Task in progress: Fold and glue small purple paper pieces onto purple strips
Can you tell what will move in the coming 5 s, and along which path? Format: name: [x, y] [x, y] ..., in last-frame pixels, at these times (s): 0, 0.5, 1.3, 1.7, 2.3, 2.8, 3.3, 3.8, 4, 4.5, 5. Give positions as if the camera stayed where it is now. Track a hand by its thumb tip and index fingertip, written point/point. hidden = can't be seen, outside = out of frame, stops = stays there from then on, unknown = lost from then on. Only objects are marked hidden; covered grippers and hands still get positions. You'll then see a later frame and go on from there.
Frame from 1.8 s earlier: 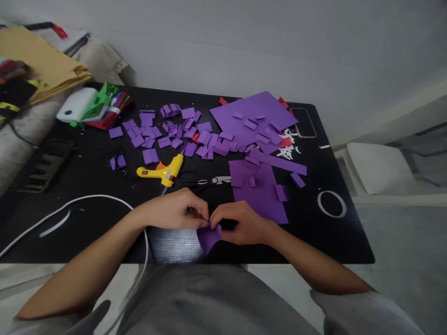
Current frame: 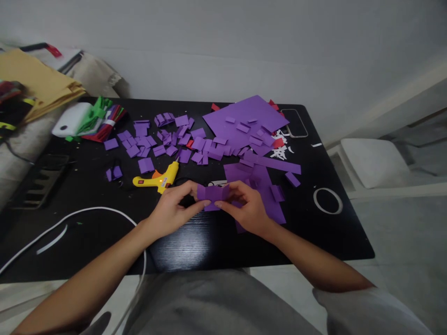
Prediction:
folded purple paper assembly: [213, 195] [209, 198] [215, 202] [215, 206] [214, 207] [212, 207] [211, 209] [210, 210] [210, 209] [205, 203] [212, 208]
left hand: [208, 203]/[205, 197] [198, 198]/[209, 202] [214, 197]/[208, 200] [215, 201]/[208, 202] [212, 202]/[213, 198] [210, 199]/[209, 200] [212, 200]/[207, 203] [209, 201]/[208, 202] [210, 198]/[209, 199] [204, 193]/[202, 193] [212, 198]/[211, 200]
right hand: [214, 205]/[220, 192] [220, 192]/[221, 193] [216, 198]/[217, 199] [215, 199]/[218, 201] [214, 198]/[216, 197] [213, 202]/[215, 200] [217, 192]/[219, 199] [211, 203]/[214, 203] stops

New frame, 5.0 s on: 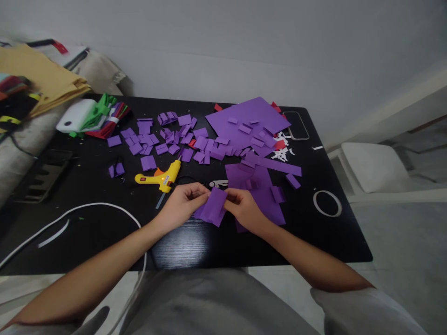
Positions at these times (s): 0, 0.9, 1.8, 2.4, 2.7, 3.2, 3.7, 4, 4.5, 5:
folded purple paper assembly: [213, 207] [214, 216] [213, 193] [213, 194] [215, 189] [217, 188] [215, 203] stops
left hand: [214, 197]/[212, 199] [210, 201]/[214, 190] [211, 189]/[202, 185] [209, 189]/[196, 184] [213, 200]/[213, 194] [214, 199]/[210, 186] [206, 196]/[212, 198] [210, 202]/[216, 201] [212, 204]/[214, 203] [212, 203]/[209, 204]
right hand: [213, 202]/[215, 202] [210, 211]/[213, 211] [216, 200]/[216, 194] [217, 198]/[219, 193] [216, 200]/[219, 191] [216, 201]/[225, 185] [220, 205]/[216, 200] [222, 201]/[218, 201] [222, 202]/[219, 201] [219, 203]/[224, 202]

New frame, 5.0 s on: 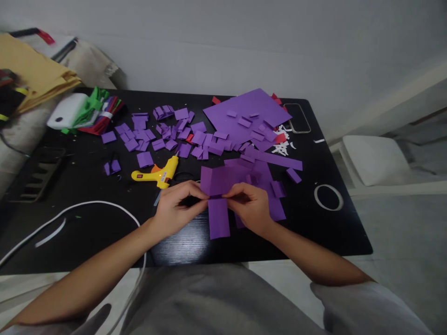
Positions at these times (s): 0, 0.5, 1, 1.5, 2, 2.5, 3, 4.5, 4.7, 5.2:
folded purple paper assembly: [217, 199] [218, 205] [209, 189] [211, 203] [213, 209] [209, 212] [210, 215] [213, 197] [215, 199] [213, 193]
left hand: [210, 199]/[207, 201] [209, 199]/[201, 201] [212, 201]/[207, 173] [207, 196]/[213, 188] [210, 199]/[212, 197] [210, 196]/[209, 200] [213, 197]/[208, 200] [208, 188]/[209, 189] [211, 194]/[209, 185] [214, 197]/[206, 183]
right hand: [218, 199]/[223, 199] [217, 198]/[226, 195] [218, 195]/[225, 188] [218, 194]/[222, 186] [215, 197]/[219, 193] [214, 198]/[215, 194] [213, 198]/[217, 201] [218, 192]/[217, 190] [219, 191]/[219, 186] [216, 195]/[220, 187]

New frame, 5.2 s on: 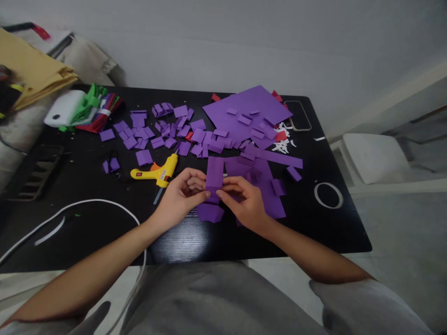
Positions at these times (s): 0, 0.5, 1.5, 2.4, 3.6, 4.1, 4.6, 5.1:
folded purple paper assembly: [213, 191] [213, 193] [214, 207] [211, 204] [216, 206] [216, 210] [216, 211] [213, 204]
left hand: [214, 195]/[206, 181] [210, 191]/[202, 178] [208, 191]/[210, 192] [211, 189]/[210, 184] [211, 191]/[211, 193] [213, 195]/[213, 196] [212, 194]/[211, 196] [211, 187]/[210, 189]
right hand: [216, 193]/[220, 185] [215, 192]/[221, 186] [218, 192]/[218, 190] [216, 196]/[215, 195] [217, 192]/[217, 196] [214, 193]/[216, 196] [214, 193]/[216, 196] [219, 191]/[216, 186]

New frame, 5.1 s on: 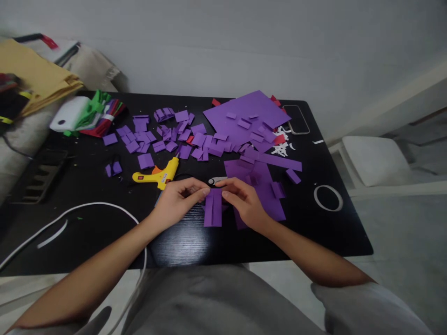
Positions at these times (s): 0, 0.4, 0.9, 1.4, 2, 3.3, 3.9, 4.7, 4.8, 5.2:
folded purple paper assembly: [213, 207] [216, 199] [215, 193] [214, 186] [215, 201] [214, 216] [213, 221] stops
left hand: [211, 190]/[210, 192] [210, 193]/[210, 181] [211, 198]/[213, 186] [205, 191]/[211, 188] [210, 207]/[216, 187] [206, 213]/[210, 207] [206, 212]/[213, 210] [203, 216]/[208, 218] stops
right hand: [219, 193]/[216, 189] [220, 192]/[220, 186] [228, 188]/[229, 187] [222, 195]/[216, 180] [221, 192]/[217, 188] [214, 205]/[212, 201] [211, 212]/[217, 198] [219, 212]/[215, 210] [222, 219]/[214, 218] [218, 224]/[218, 220]

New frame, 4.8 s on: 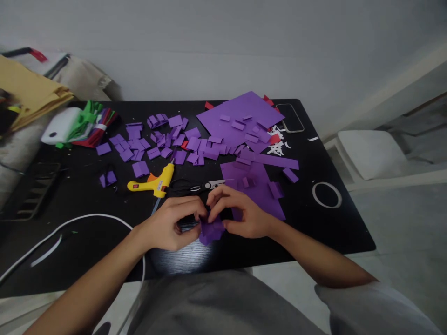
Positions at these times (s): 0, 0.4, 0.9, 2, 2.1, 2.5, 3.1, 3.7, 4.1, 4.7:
folded purple paper assembly: [211, 229] [212, 230] [210, 223] [211, 227] [210, 227] [208, 230] [209, 232] [211, 228] [211, 220] [205, 213]
left hand: [200, 223]/[204, 224] [199, 225]/[203, 225] [198, 221]/[201, 221] [202, 214]/[205, 210] [202, 213]/[207, 211] [205, 214]/[208, 216] [205, 213]/[206, 214] [201, 213]/[205, 212] [201, 205]/[204, 205] [199, 197]/[201, 196]
right hand: [220, 224]/[211, 224] [216, 229]/[216, 226] [215, 225]/[223, 219] [216, 217]/[211, 221] [217, 217]/[211, 221] [216, 217]/[211, 223] [218, 222]/[207, 225] [219, 223]/[206, 224] [218, 219]/[203, 213] [222, 208]/[216, 195]

